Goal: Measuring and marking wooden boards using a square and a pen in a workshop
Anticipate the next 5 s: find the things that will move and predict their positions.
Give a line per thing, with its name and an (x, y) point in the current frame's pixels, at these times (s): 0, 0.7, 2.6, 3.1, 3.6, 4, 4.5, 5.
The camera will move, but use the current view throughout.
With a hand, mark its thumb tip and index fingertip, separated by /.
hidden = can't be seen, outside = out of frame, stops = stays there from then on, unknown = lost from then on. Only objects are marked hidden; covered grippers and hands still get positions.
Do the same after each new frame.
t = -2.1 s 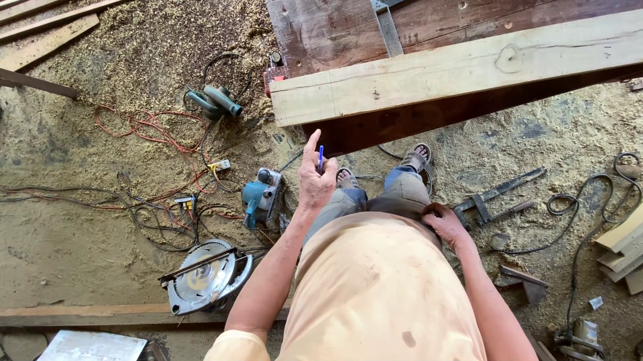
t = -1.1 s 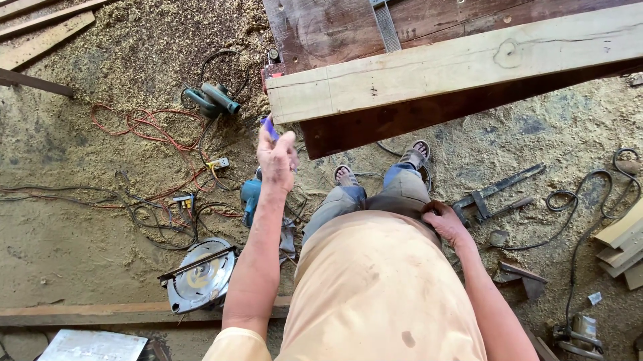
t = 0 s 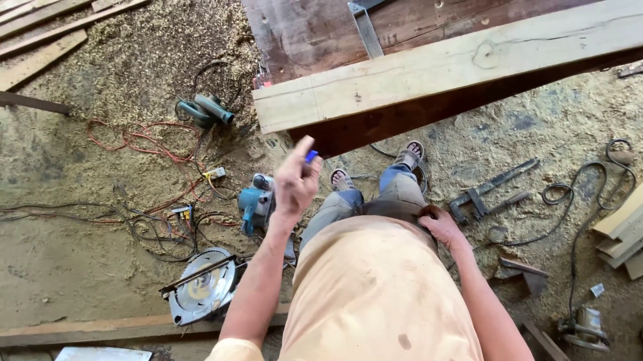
blue ballpoint pen: (310, 157) (414, 191) (415, 199) stops
left hand: (318, 157)/(312, 136) (417, 202)/(418, 190) unknown
right hand: (419, 219)/(417, 212) (400, 206)/(397, 197) stops

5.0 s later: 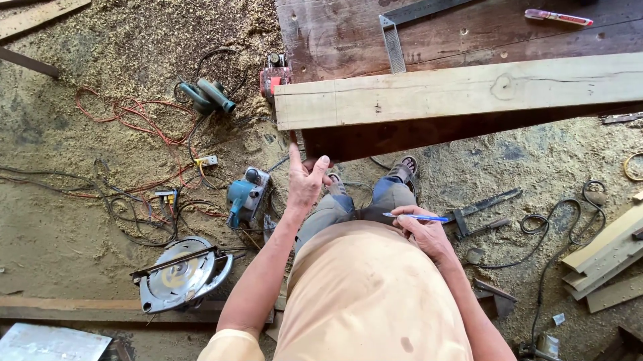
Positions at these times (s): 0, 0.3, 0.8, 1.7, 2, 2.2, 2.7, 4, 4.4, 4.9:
blue ballpoint pen: (416, 217) (416, 216) (415, 216) (413, 214) (413, 214) (413, 215) (412, 214) (441, 214) (512, 205) outside
left hand: (324, 159)/(292, 142) (322, 157)/(289, 139) (322, 157)/(288, 136) (322, 158)/(288, 135) (323, 159)/(291, 135) (324, 159)/(291, 135) (323, 158)/(292, 136) (435, 225)/(450, 208) (523, 220)/(538, 208) outside
right hand: (399, 217)/(395, 212) (398, 218)/(395, 211) (398, 218)/(394, 211) (397, 216)/(393, 210) (396, 216)/(392, 210) (396, 217)/(392, 210) (396, 217)/(392, 211) (403, 208)/(396, 208) (509, 194)/(494, 186) outside

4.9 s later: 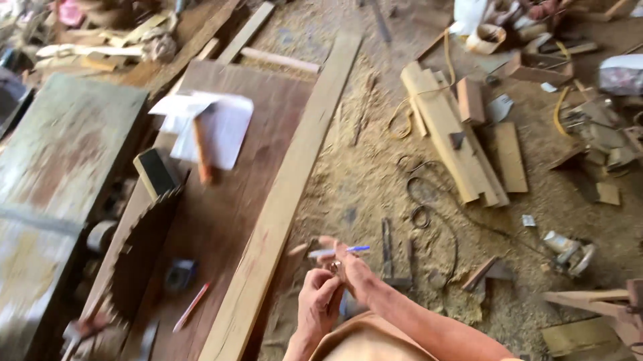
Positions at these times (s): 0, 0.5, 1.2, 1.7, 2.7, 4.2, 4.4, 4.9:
blue ballpoint pen: (340, 251) (426, 149) (412, 27) (383, 20) stops
small clear round cap: (335, 268) (353, 135) (359, 58) (362, 19) (361, 12) stops
left hand: (342, 283)/(343, 277) (357, 147)/(356, 143) (361, 44)/(352, 26) (368, 25)/(358, 11) (364, 18)/(355, 7) stops
right hand: (338, 241)/(321, 241) (420, 143)/(408, 144) (397, 29)/(394, 24) (369, 27)/(369, 19) (367, 24)/(367, 19) stops

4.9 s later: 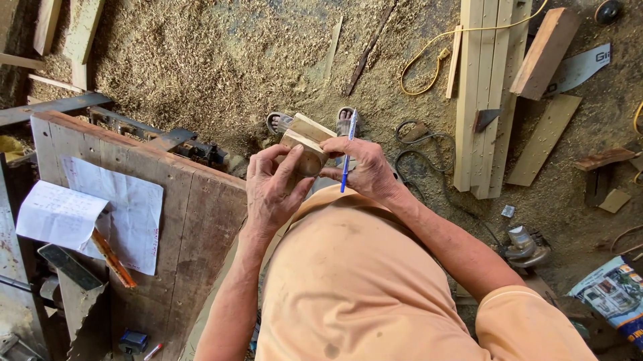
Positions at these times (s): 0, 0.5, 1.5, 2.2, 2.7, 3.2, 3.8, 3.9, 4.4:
blue ballpoint pen: (349, 151) (349, 151) (375, 144) (379, 160) (363, 171) (354, 172) (346, 174) (345, 173) (351, 192)
right hand: (315, 171)/(321, 149) (314, 171)/(321, 150) (351, 143)/(348, 131) (355, 145)/(349, 129) (341, 164)/(335, 154) (335, 165)/(327, 158) (332, 164)/(322, 161) (332, 165)/(320, 160) (335, 180)/(326, 175)

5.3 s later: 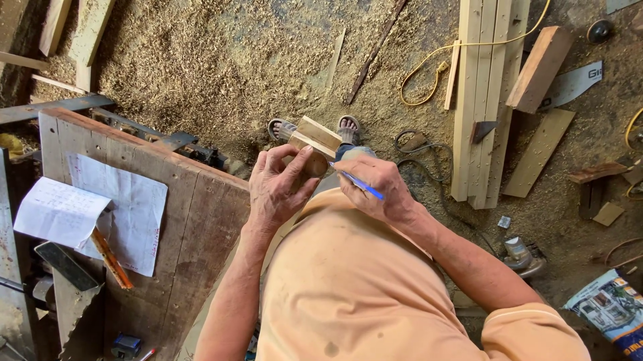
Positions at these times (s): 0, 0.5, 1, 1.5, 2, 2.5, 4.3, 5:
blue ballpoint pen: (357, 182) (355, 191) (437, 152) (339, 178) (189, 245) (137, 225) (121, 224) (121, 224)
small clear round cap: (315, 165) (315, 166) (203, 215) (176, 241) (155, 275) hidden (140, 255) (140, 255)
left hand: (316, 176)/(311, 147) (316, 176)/(310, 146) (229, 208)/(200, 196) (189, 244)/(163, 245) (164, 275)/(136, 278) (146, 261)/(116, 265) outside outside
right hand: (339, 171)/(330, 165) (336, 178)/(330, 172) (411, 141)/(405, 135) (326, 169)/(319, 149) (194, 241)/(185, 236) (142, 224)/(126, 215) unknown

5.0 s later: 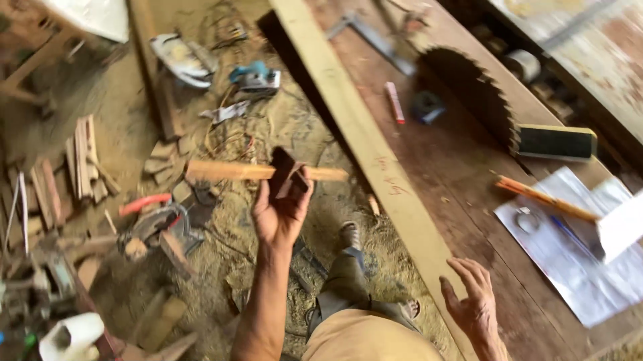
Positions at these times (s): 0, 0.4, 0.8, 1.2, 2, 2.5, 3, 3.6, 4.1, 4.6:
long wooden marking gauge with dark block: (283, 173) (240, 160) (225, 135) (220, 60) (195, 14) (200, 19) (249, 12) (249, 12) (236, 26) (241, 35)
long pale wooden board with pen marks: (382, 170) (382, 170) (382, 170) (382, 170) (361, 124) (342, 132) (328, 143) (317, 147) (313, 157) (319, 162)
left hand: (265, 180)/(281, 153) (217, 165)/(246, 152) (215, 143)/(236, 145) (197, 62)/(226, 52) (174, 7)/(204, 2) (184, 10)/(204, 10) outside/(242, 7) outside/(241, 5) (247, 12)/(227, 13) (251, 16)/(227, 21)
right hand: (442, 279)/(448, 262) (299, 189)/(299, 164) (202, 126)/(196, 110) (203, 38)/(207, 37) (290, 43)/outside (276, 53)/(283, 19) (272, 49)/(292, 16) (273, 51)/(292, 19) (263, 63)/(278, 28) (263, 61)/(277, 24)

